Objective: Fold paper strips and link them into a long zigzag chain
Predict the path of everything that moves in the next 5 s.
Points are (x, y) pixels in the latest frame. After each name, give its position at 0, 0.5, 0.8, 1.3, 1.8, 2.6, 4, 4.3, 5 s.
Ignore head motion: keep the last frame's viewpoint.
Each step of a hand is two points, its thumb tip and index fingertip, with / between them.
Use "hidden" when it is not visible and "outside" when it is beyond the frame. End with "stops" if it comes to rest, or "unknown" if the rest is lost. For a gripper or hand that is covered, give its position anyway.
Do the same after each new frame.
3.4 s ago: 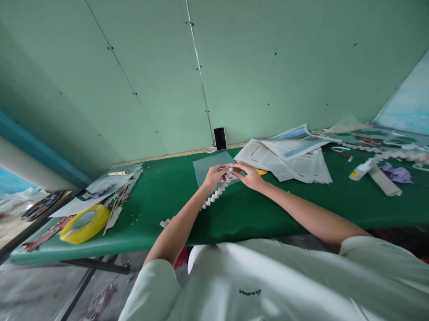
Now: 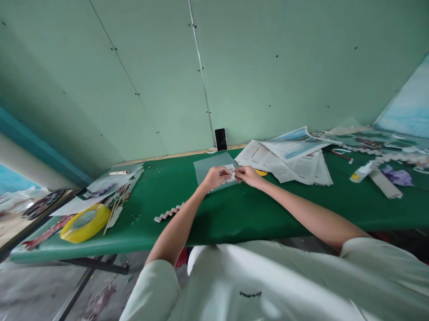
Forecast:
zigzag paper chain: (178, 208) (178, 206) (179, 205) (178, 205) (190, 188) hidden (176, 181) stops
left hand: (233, 175)/(230, 177) (233, 178)/(230, 180) (231, 179)/(230, 180) (231, 179)/(230, 179) (225, 180)/(231, 177) unknown
right hand: (232, 172)/(237, 178) (232, 171)/(237, 182) (230, 176)/(236, 182) (230, 173)/(239, 181) (230, 176)/(239, 182) (228, 179)/(234, 185) (235, 170)/(234, 166) (233, 174)/(232, 167) (239, 163)/(239, 164)

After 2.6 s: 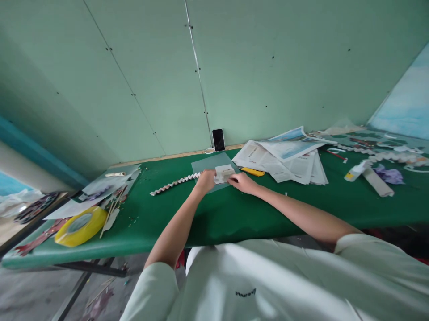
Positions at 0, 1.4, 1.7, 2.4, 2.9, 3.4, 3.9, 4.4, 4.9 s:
right hand: (226, 180)/(232, 186) (233, 171)/(232, 167) (230, 175)/(229, 167) (236, 164)/(236, 165) (239, 164)/(238, 162) (238, 162)/(237, 161) (235, 165)/(235, 162) stops

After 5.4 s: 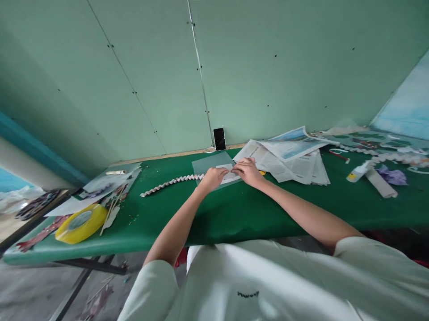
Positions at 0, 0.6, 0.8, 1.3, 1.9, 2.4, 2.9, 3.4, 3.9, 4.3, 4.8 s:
newspaper strip: (229, 174) (228, 170) (227, 169) (229, 165) (231, 164) (232, 168) (235, 171) (236, 171) (241, 165) (237, 168) (238, 167)
left hand: (228, 171)/(230, 175) (223, 166)/(219, 175) (222, 166)/(218, 175) (226, 165)/(224, 164) (222, 166)/(227, 167) (230, 168)/(229, 171) (237, 175)/(239, 177) (237, 175)/(237, 180) (238, 174)/(238, 180) stops
right hand: (232, 170)/(231, 173) (235, 167)/(235, 167) (237, 164)/(237, 169) (239, 162)/(240, 166) (244, 160)/(241, 160) (239, 162)/(239, 167) (237, 163)/(234, 168) (239, 162)/(231, 166) (233, 167)/(225, 170) (242, 157)/(235, 163) (243, 156)/(236, 164)

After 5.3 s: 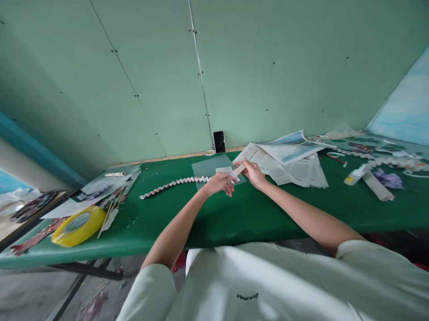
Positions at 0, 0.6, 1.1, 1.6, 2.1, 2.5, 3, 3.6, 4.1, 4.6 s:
newspaper strip: (238, 170) (231, 167) (229, 178) (229, 167) (230, 164) (229, 163) (229, 165) (232, 167) (234, 169) (233, 171)
left hand: (237, 175)/(236, 184) (225, 164)/(225, 173) (227, 175)/(232, 180) (223, 164)/(222, 174) (224, 166)/(226, 163) (222, 165)/(225, 161) (223, 167)/(225, 161) (229, 168)/(231, 169) (233, 173)/(233, 175) (235, 175)/(235, 178)
right hand: (243, 159)/(235, 166) (239, 163)/(240, 172) (232, 177)/(232, 183) (238, 167)/(236, 169) (242, 163)/(240, 160) (242, 162)/(241, 161) (242, 163)/(241, 162) (245, 159)/(242, 164) (242, 161)/(241, 160) (238, 166)/(234, 169)

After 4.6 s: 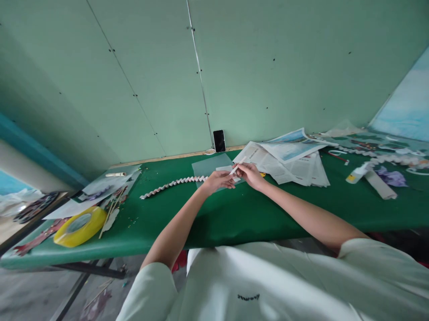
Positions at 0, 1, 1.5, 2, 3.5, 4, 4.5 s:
newspaper strip: (233, 170) (237, 167) (235, 170) (238, 171) (233, 173) (233, 179) (234, 178)
right hand: (238, 165)/(234, 169) (235, 170)/(232, 170) (239, 161)/(236, 168) (241, 161)/(237, 166) (234, 170)/(232, 176) (234, 174)/(225, 173) (233, 173)/(225, 170)

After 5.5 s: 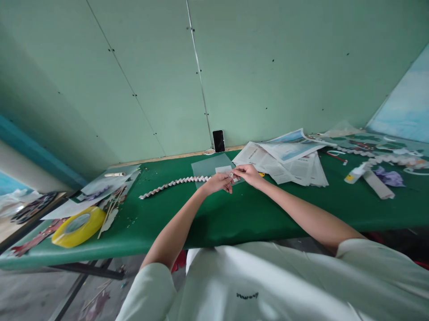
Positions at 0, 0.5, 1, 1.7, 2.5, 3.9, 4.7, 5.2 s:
left hand: (235, 177)/(233, 185) (236, 176)/(234, 183) (233, 173)/(234, 178) (230, 173)/(231, 175) stops
right hand: (233, 171)/(233, 176) (234, 169)/(234, 173) (235, 168)/(237, 175) (231, 173)/(238, 182) (232, 171)/(234, 183) (231, 176)/(232, 185) (230, 175)/(234, 183) (231, 173)/(235, 182)

